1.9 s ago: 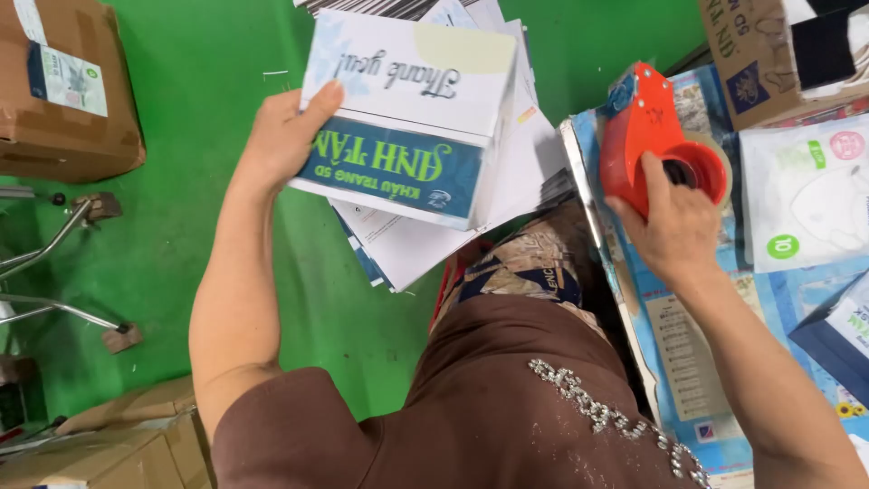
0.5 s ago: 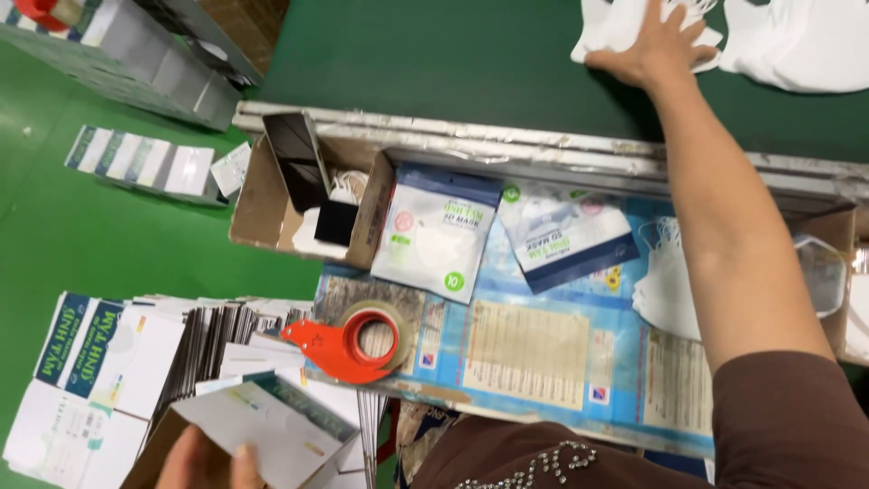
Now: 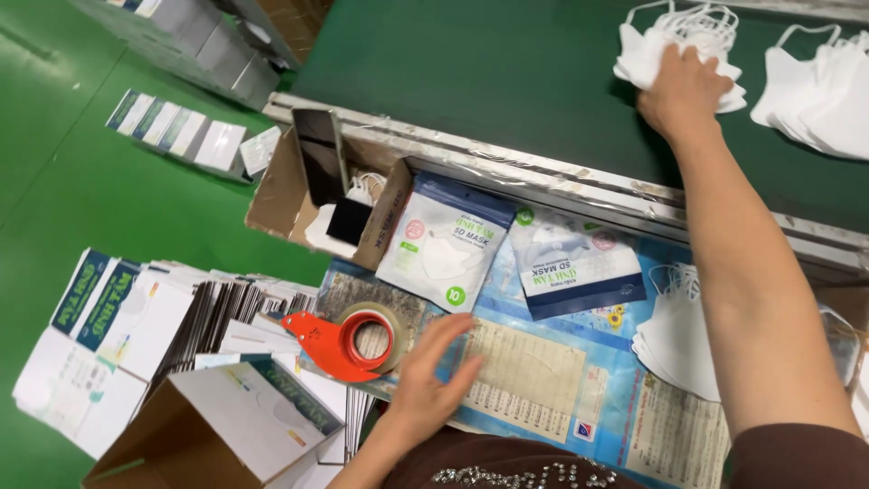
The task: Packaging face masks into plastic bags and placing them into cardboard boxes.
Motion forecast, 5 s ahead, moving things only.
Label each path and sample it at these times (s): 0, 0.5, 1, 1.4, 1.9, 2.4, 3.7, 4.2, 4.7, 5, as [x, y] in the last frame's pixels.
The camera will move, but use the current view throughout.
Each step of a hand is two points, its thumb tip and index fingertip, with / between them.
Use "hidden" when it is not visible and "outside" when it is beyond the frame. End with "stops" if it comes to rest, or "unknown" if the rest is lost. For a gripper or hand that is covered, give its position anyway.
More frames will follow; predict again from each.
stack of white masks: [676, 57] [541, 327] [664, 425] [547, 394] [562, 428] [645, 377] [598, 368] hidden hidden hidden
blue and white plastic mask bag: [577, 268] [577, 268] [577, 268] [577, 268] [577, 268] [573, 263] [548, 334] [577, 407] [575, 412] [567, 384]
left hand: [473, 357]/[462, 318] [528, 349]/[528, 313] [477, 420]/[535, 359] [535, 430]/[540, 383] [532, 417]/[549, 404] [568, 303]/[573, 295] [581, 409]/[584, 383] [598, 437]/[607, 405] [600, 421]/[593, 406] [573, 360]/[572, 345]
right hand: [640, 100]/[673, 58] [552, 369]/[557, 313] [587, 441]/[593, 376] [541, 419]/[560, 381] [556, 414]/[566, 362] [591, 371]/[592, 353] [594, 402]/[599, 385] [620, 422]/[617, 417] [610, 427]/[611, 413] [617, 429]/[622, 411]

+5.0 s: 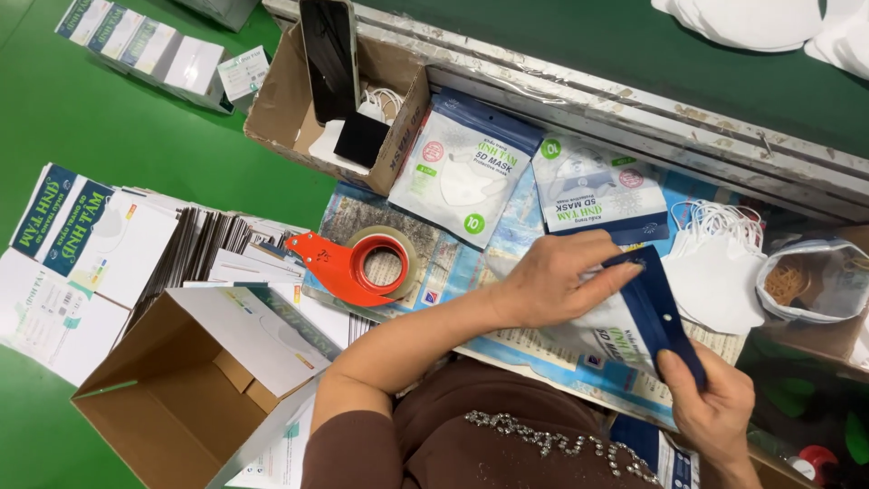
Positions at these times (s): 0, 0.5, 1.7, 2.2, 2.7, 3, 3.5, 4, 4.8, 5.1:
stack of white masks: [740, 20] [740, 20] [586, 288] [587, 312] [604, 314] [606, 338] [697, 300] [662, 289] [689, 266] [631, 295]
blue and white plastic mask bag: [611, 312] [472, 151] [462, 167] stops
blue and white plastic mask bag: [600, 194] [600, 194] [600, 194] [600, 194] [600, 194] [600, 194] [603, 219] [598, 186] [602, 207] [589, 258]
left hand: [634, 282]/[630, 269] [475, 154]/[447, 120] [569, 309]/[573, 259] [566, 356]/[580, 315] [559, 364]/[581, 314] [570, 346]/[588, 323] [597, 255]/[601, 249] [602, 226]/[596, 222] [615, 275]/[623, 261] [626, 320]/[623, 294]
right hand: [658, 357]/[662, 340] [605, 148]/[639, 99] [587, 320]/[610, 279] [572, 345]/[590, 308] [593, 355]/[616, 297] [593, 347]/[610, 298] [631, 311]/[635, 292] [621, 292]/[639, 272] [646, 270]/[649, 251] [616, 325]/[621, 305]

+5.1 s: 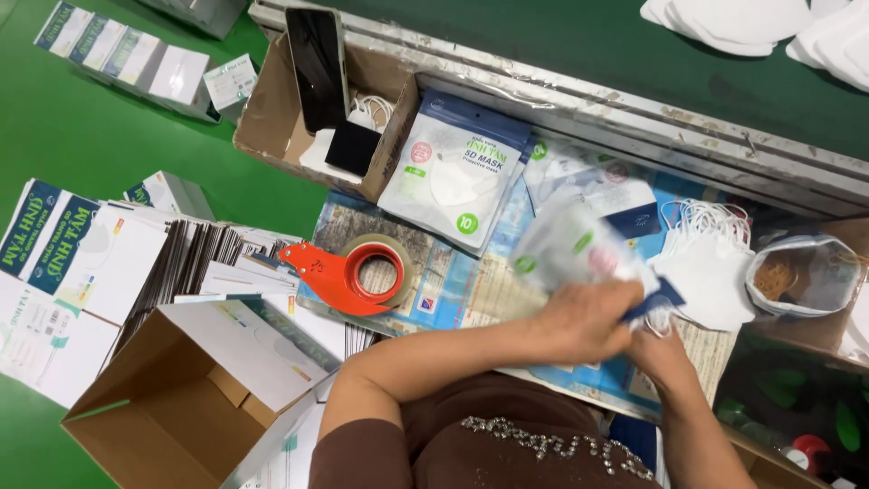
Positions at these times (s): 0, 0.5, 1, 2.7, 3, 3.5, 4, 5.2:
stack of white masks: [722, 24] hidden hidden hidden [700, 33] [583, 276] [587, 318] [685, 273]
blue and white plastic mask bag: [591, 258] [620, 330] [599, 328] [464, 176] [466, 169] [476, 166] stops
blue and white plastic mask bag: [597, 183] [597, 183] [597, 183] [597, 183] [597, 183] [597, 183] [597, 183] [611, 197]
left hand: [630, 318]/[627, 292] [643, 334]/[648, 286] [634, 311]/[624, 307] [450, 116]/[454, 92] [493, 125]/[476, 84] [558, 316]/[565, 276] [553, 336]/[569, 310] [600, 239]/[600, 235]
right hand: [618, 325]/[622, 305] [651, 346]/[647, 338] [623, 301]/[660, 251] unknown

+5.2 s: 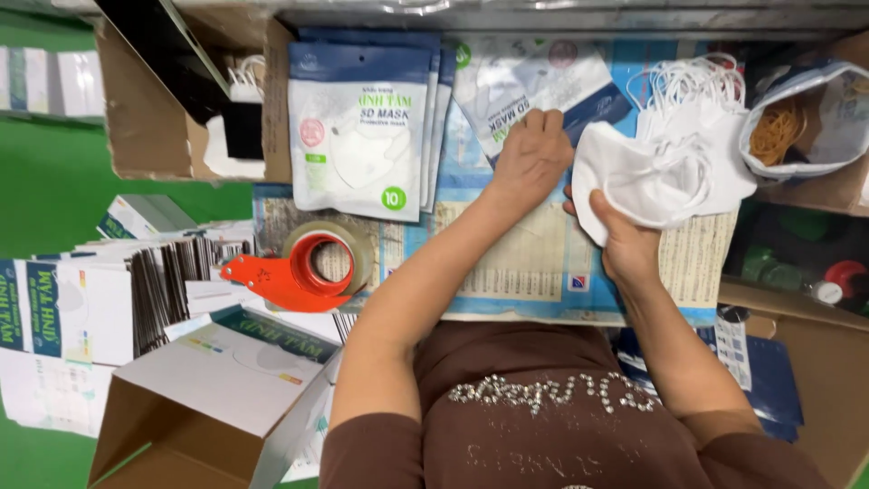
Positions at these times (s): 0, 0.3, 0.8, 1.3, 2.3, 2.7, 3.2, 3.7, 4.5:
stack of white masks: [641, 179] [649, 162] [679, 187] [613, 244] hidden hidden hidden hidden hidden
blue and white plastic mask bag: [540, 98] [539, 110] [559, 150] [567, 251] [540, 251] [366, 122] [383, 132] [552, 263] outside
left hand: [550, 146]/[548, 141] [548, 154]/[548, 150] [588, 226]/[592, 209] [626, 297]/[630, 266] [506, 208]/[493, 207] [343, 115]/[297, 103] [350, 124]/[308, 104] [518, 323]/[467, 250] outside
right hand: [595, 190]/[595, 167] [592, 185]/[595, 159] [617, 209]/[617, 186] [620, 262]/[615, 240] [591, 269]/[583, 264] [445, 88]/[443, 77] [397, 165]/[440, 78] [545, 299]/[564, 240] [499, 273]/[486, 254]

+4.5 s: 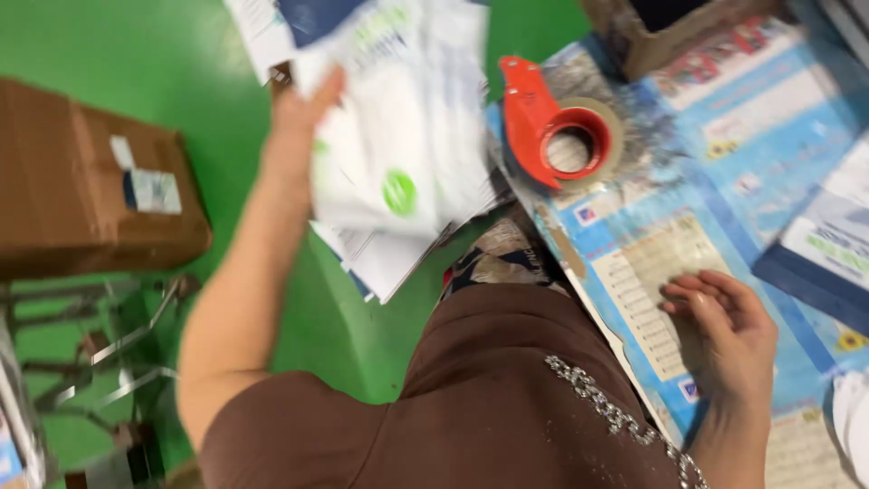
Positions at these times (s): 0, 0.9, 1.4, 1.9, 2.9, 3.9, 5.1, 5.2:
stack of white masks: hidden hidden hidden outside [751, 367] outside outside [798, 427]
blue and white plastic mask bag: [387, 115] [368, 153] hidden hidden hidden hidden hidden hidden
blue and white plastic mask bag: [821, 238] [821, 238] [821, 238] [821, 238] [821, 238] [821, 238] outside [804, 341]
left hand: [347, 78]/[361, 82] [404, 146]/[379, 118] [338, 81]/[340, 63] [599, 180]/[623, 74] [724, 354]/[757, 333] outside outside [856, 425]/outside
right hand: [696, 295]/[702, 274] [675, 315]/[707, 284] unknown

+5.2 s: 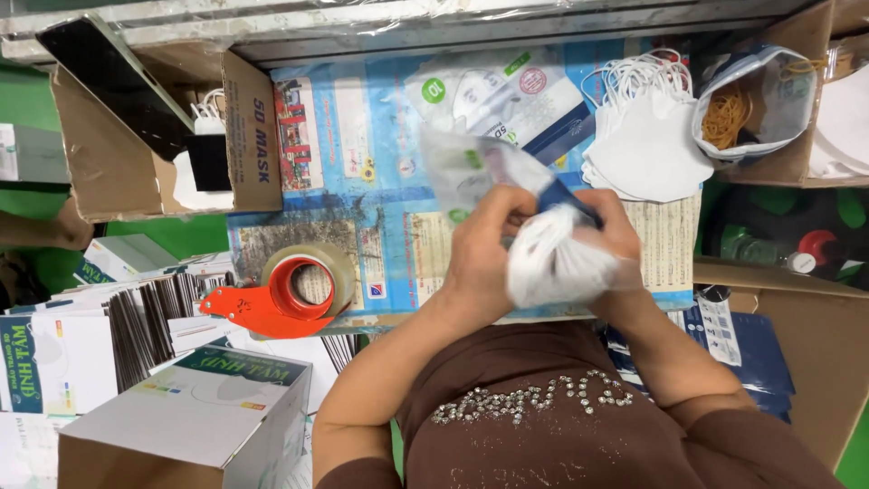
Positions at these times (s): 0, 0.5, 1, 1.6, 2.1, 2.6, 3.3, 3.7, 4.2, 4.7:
stack of white masks: hidden hidden hidden hidden hidden hidden [551, 259] [506, 250] [567, 312] [626, 188]
blue and white plastic mask bag: [509, 190] [538, 257] [550, 262] [542, 226] [343, 153] [333, 158] stops
left hand: [552, 234]/[535, 210] [588, 293]/[581, 250] [566, 246]/[547, 242] [502, 212]/[494, 184] [343, 148]/[291, 98] [443, 169]/[407, 121] [468, 255]/[487, 207] [508, 266]/[506, 235] [541, 304]/[564, 284] [521, 157]/[522, 153]
right hand: [546, 240]/[557, 199] [567, 277]/[561, 247] [579, 246]/[580, 236] [609, 248]/[603, 240] unknown

